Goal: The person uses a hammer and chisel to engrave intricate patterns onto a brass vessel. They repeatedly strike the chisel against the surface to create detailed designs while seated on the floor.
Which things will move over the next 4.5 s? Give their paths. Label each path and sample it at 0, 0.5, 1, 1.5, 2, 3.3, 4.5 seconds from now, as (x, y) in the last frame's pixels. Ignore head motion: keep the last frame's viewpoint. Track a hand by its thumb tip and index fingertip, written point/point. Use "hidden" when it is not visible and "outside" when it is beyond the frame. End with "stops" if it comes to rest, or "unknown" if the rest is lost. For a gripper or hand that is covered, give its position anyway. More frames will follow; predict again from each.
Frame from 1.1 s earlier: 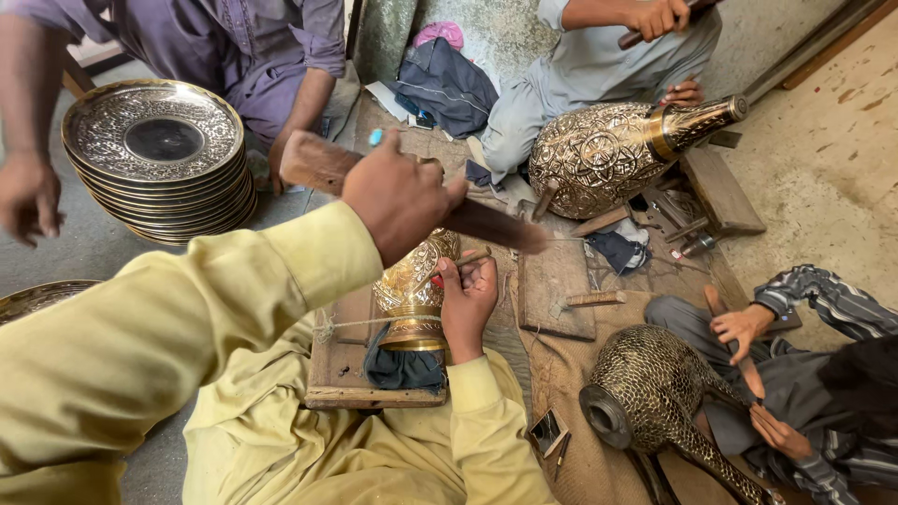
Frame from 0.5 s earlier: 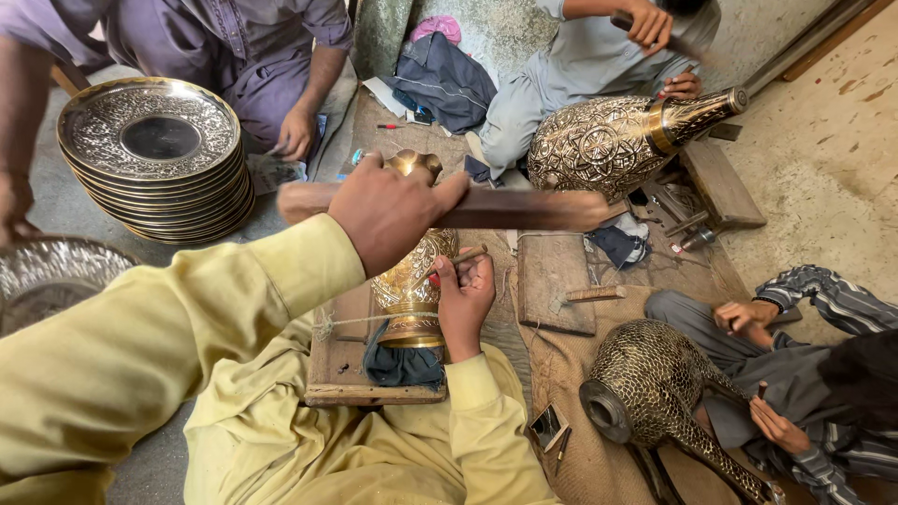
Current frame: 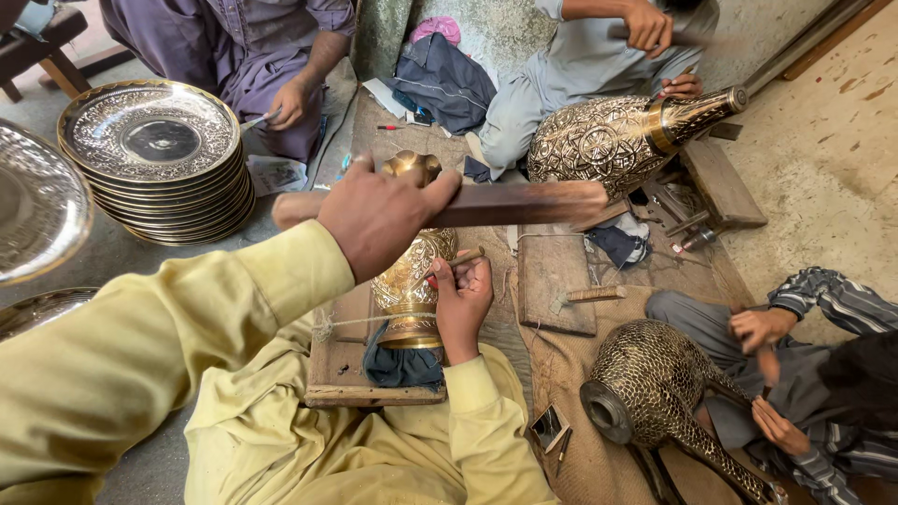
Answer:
flat wooden mallet bar: (438, 206) (438, 210) (426, 213) (414, 230) (351, 237) (363, 249) (340, 225)
small metal chisel: (456, 262) (454, 263) (452, 266) (450, 270) (460, 274) (471, 307) (465, 267)
left hand: (414, 214)/(443, 183) (409, 219)/(443, 181) (401, 218)/(434, 181) (394, 234)/(425, 195) (358, 239)/(385, 201) (386, 264)/(378, 248) (344, 227)/(372, 196)
right hand: (440, 262)/(454, 256) (438, 266)/(452, 262) (434, 267)/(450, 265) (432, 268)/(444, 269) (441, 274)/(451, 267) (462, 287)/(461, 277) (447, 266)/(468, 257)

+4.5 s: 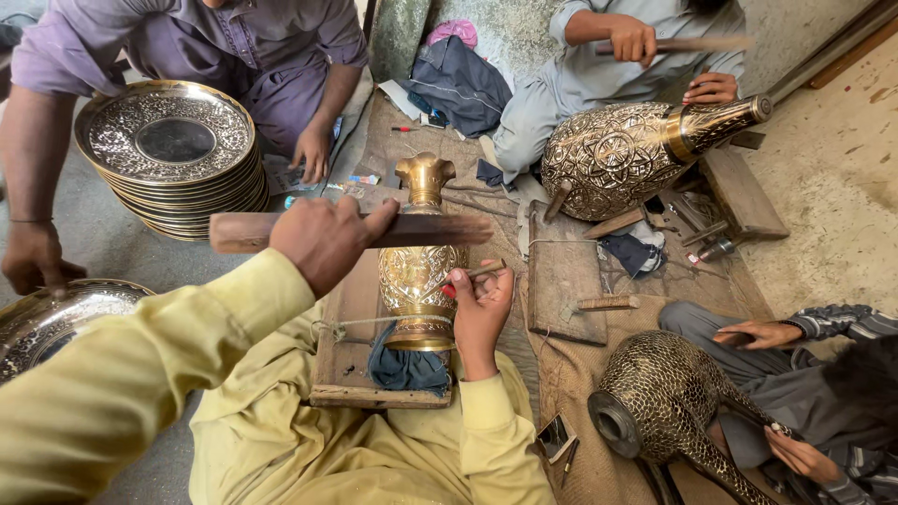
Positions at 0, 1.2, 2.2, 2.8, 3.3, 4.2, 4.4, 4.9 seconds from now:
flat wooden mallet bar: (352, 230) (470, 227) (455, 235) (412, 233) (403, 240) (450, 253) (430, 259) (434, 263)
small metal chisel: (476, 274) (477, 276) (474, 281) (470, 281) (465, 284) (467, 282) (461, 288) hidden
left hand: (357, 232)/(385, 201) (464, 233)/(488, 200) (442, 246)/(470, 211) (439, 249)/(464, 210) (428, 254)/(460, 214) (422, 261)/(452, 224) (418, 266)/(451, 226) (410, 269)/(448, 225)
right hand: (458, 272)/(479, 264) (458, 274)/(474, 273) (455, 279)/(468, 281) (452, 281)/(464, 282) (450, 282)/(461, 278) (447, 282)/(459, 273) stops

